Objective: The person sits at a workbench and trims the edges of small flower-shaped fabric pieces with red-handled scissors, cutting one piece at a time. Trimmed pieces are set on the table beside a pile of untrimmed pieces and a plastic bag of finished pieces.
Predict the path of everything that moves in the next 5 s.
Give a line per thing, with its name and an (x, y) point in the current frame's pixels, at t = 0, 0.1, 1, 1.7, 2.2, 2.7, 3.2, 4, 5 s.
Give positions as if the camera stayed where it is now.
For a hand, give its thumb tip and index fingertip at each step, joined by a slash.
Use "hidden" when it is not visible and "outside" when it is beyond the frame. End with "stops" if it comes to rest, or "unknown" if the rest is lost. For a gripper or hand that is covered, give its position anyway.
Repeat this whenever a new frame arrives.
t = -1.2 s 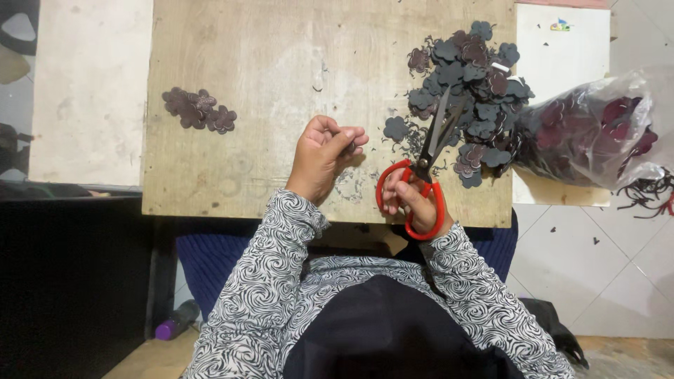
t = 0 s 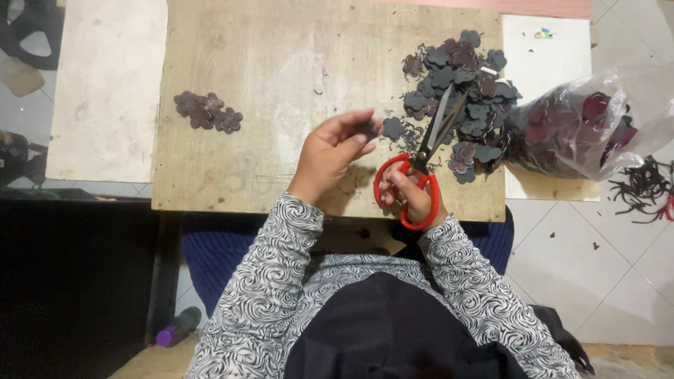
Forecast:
red-handled scissors: (421, 159) (420, 161) (423, 156) (424, 155) (424, 154) (425, 155) (424, 155) (441, 185) (412, 203)
dark brown fabric flower piece: (368, 130) (375, 122) (391, 136) (376, 138) (368, 135) (371, 136) (374, 137) (403, 161) (389, 169)
left hand: (363, 133)/(372, 111) (370, 135)/(375, 99) (378, 148)/(380, 103) (358, 150)/(369, 118) (356, 136)/(360, 119) (360, 137)/(362, 122) (371, 138)/(374, 124) (406, 167)/(412, 151) (395, 176)/(379, 139)
right hand: (397, 173)/(389, 182) (397, 173)/(391, 181) (398, 171)/(389, 169) (399, 168)/(389, 171) (399, 167)/(390, 174) (399, 167)/(391, 174) (399, 167)/(390, 172) (420, 223)/(405, 206) (396, 251)/(382, 197)

